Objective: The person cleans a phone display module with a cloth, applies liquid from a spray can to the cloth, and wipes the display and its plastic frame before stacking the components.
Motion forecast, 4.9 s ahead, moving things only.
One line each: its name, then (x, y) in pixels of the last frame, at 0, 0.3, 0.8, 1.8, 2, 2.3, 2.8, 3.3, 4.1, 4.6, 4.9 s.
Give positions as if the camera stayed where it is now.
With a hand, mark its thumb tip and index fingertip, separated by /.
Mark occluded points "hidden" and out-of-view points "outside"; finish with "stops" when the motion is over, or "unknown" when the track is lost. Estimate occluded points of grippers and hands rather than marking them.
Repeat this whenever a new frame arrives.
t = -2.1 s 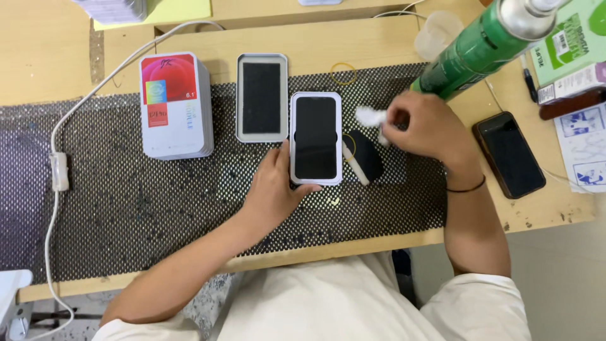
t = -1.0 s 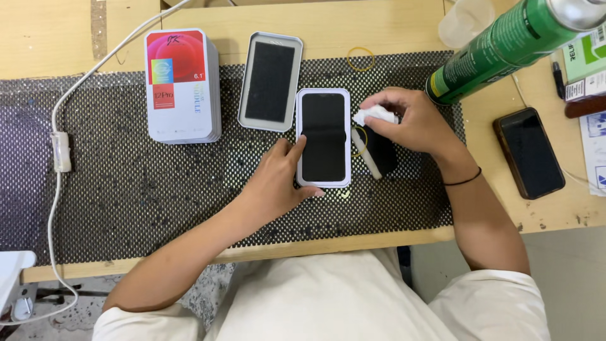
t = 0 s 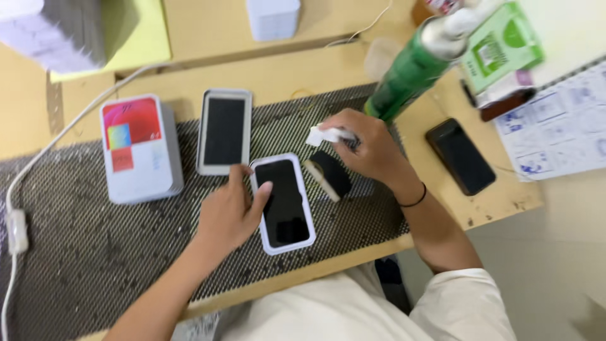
white cleaning cloth: (327, 135) (458, 30) outside outside outside (486, 11) (274, 179) (280, 215) (270, 226) (266, 211) (292, 226)
left hand: (269, 185)/(249, 176) (264, 180)/(254, 171) (264, 178)/(256, 170) (258, 178)/(253, 172) (257, 177)/(253, 172) (249, 177)/(246, 172) (266, 268)/(256, 160) (267, 260)/(256, 158) (262, 250)/(248, 154) (253, 252)/(248, 156) (253, 250)/(250, 156)
right hand: (328, 132)/(317, 127) (453, 53)/(452, 34) outside outside/(450, 4) outside/(450, 1) (473, 4)/(473, 10) (274, 182)/(276, 179) (279, 201)/(278, 207) (269, 217)/(268, 221) (272, 216)/(263, 217) (294, 220)/(291, 232)

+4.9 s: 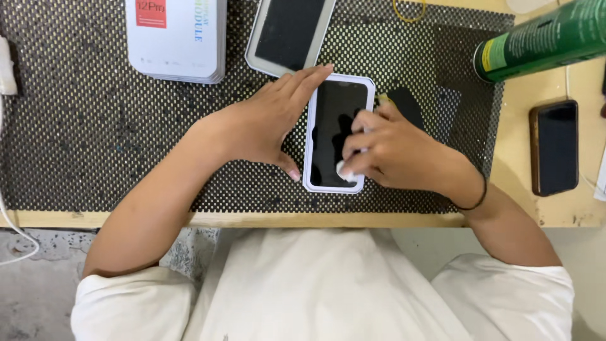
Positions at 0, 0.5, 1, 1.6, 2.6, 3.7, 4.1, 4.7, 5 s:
white cleaning cloth: (346, 171) (347, 172) (338, 125) (315, 126) (381, 121) (397, 89) (403, 80) stops
tin lid with red and white label: (291, 27) (291, 27) (291, 27) (291, 27) (294, 11) (345, 136) (341, 137) stops
left hand: (294, 185)/(328, 68) (302, 183)/(331, 71) (298, 181)/(327, 70) (301, 184)/(327, 70) (293, 84)/(285, 70) (336, 123)/(334, 68) (333, 153)/(326, 83) (336, 176)/(319, 78) (341, 132)/(311, 84)
right hand: (351, 165)/(343, 178) (353, 170)/(344, 171) (347, 118)/(346, 126) (318, 125)/(323, 126) (385, 124)/(386, 120) (373, 119)/(378, 72) (368, 127)/(372, 80) (363, 172)/(380, 81) (365, 137)/(382, 90)

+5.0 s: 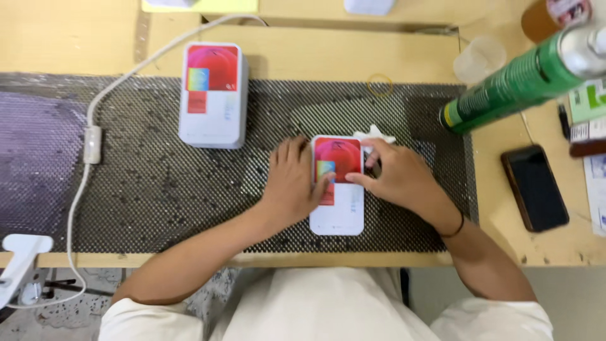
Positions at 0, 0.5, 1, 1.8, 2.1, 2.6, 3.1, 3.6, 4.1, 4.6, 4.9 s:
white cleaning cloth: (375, 136) (312, 106) (254, 77) (296, 91) (334, 109) (346, 112) (356, 119) (369, 117) (391, 97) (371, 98) (371, 98)
tin lid with red and white label: (337, 186) (218, 93) (207, 96) (231, 115) (279, 142) (305, 154) (319, 156) (315, 152) (316, 152) (226, 92) (209, 83)
left hand: (334, 178)/(309, 144) (190, 71)/(176, 41) (176, 63)/(180, 44) (268, 138)/(213, 53) (304, 156)/(264, 76) (326, 165)/(292, 100) (338, 169)/(308, 106) (333, 161)/(299, 104) (332, 162)/(296, 102) (265, 95)/(184, 39) (238, 80)/(169, 41)
right hand: (355, 181)/(364, 144) (298, 150)/(302, 109) (247, 65)/(239, 49) (291, 72)/(292, 54) (320, 108)/(298, 71) (344, 125)/(325, 110) (354, 132)/(340, 117) (353, 116)/(346, 105) (375, 94)/(368, 95) (300, 128)/(286, 105) (246, 84)/(254, 79)

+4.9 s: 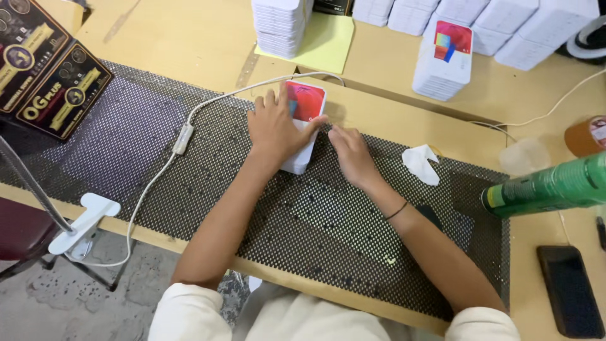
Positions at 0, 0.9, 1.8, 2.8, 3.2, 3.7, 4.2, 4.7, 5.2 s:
tin lid with red and white label: (299, 118) (390, 185) (392, 203) (523, 191) (535, 204) (440, 218) (450, 248) (372, 242) (431, 192)
stack of red and white tins: (297, 137) (396, 163) (398, 180) (495, 184) (503, 195) (417, 208) (417, 239) (366, 240) (429, 189)
left hand: (325, 122)/(281, 81) (378, 189)/(368, 133) (388, 205)/(372, 149) (406, 205)/(406, 199) (405, 212)/(404, 210) (389, 182)/(388, 182) (379, 180)/(360, 193) (364, 205)/(385, 181) (395, 210)/(395, 200)
right hand: (330, 127)/(331, 125) (386, 195)/(401, 161) (389, 214)/(388, 192) (508, 209)/(500, 170) (530, 211)/(501, 204) (443, 223)/(417, 191) (410, 251)/(388, 218) (377, 251)/(358, 237) (423, 202)/(420, 180)

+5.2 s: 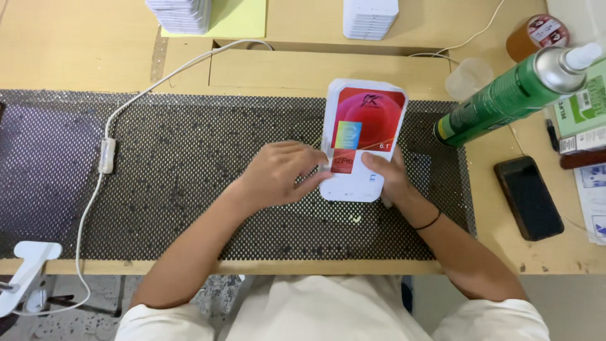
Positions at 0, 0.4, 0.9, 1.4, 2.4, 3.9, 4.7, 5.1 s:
tin lid with red and white label: (363, 144) (344, 168) (321, 180) (319, 165) (330, 165) outside outside outside
stack of red and white tins: (362, 140) (346, 146) (323, 157) (319, 140) (329, 140) outside stops
left hand: (330, 172)/(326, 162) (327, 182)/(309, 101) (319, 171)/(315, 122) (319, 155)/(306, 113) (327, 178)/(305, 115) outside outside outside
right hand: (358, 156)/(352, 133) (342, 186)/(358, 135) (357, 190)/(369, 164) (359, 172)/(357, 171) (326, 172)/(317, 161) outside/(243, 2) outside outside

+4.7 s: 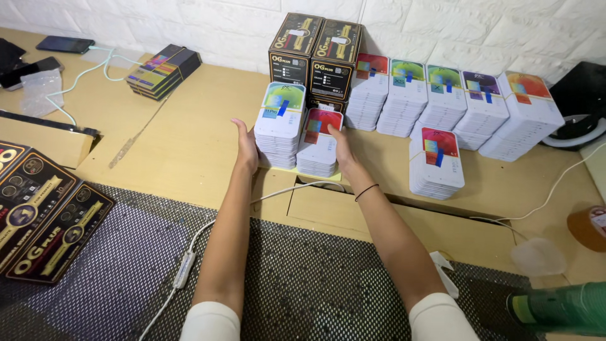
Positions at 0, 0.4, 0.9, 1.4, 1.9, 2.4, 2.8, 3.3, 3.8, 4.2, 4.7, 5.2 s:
stack of red and white tins with blue tape: (437, 162) (437, 162) (437, 162) (437, 162) (436, 161) (442, 152) (408, 259) (398, 288) (410, 300) (431, 340) outside outside
yellow rubber band: (435, 154) (435, 154) (435, 154) hidden hidden hidden (426, 267) (417, 295) (440, 319) (462, 332) outside outside
left hand: (231, 118)/(268, 115) (227, 117)/(265, 116) (232, 121)/(266, 108) (245, 128)/(251, 100) (449, 170)/(419, 169) (450, 183)/(428, 164) (422, 315)/(389, 275) (432, 323)/(387, 297) outside/(386, 308) outside/(401, 334) outside outside
right hand: (324, 118)/(340, 122) (321, 122)/(342, 123) (284, 151)/(298, 126) (347, 147)/(363, 120) (456, 162)/(454, 164) (469, 171)/(477, 160) (435, 299)/(432, 281) (435, 329)/(428, 307) (454, 336)/(454, 335) outside outside outside

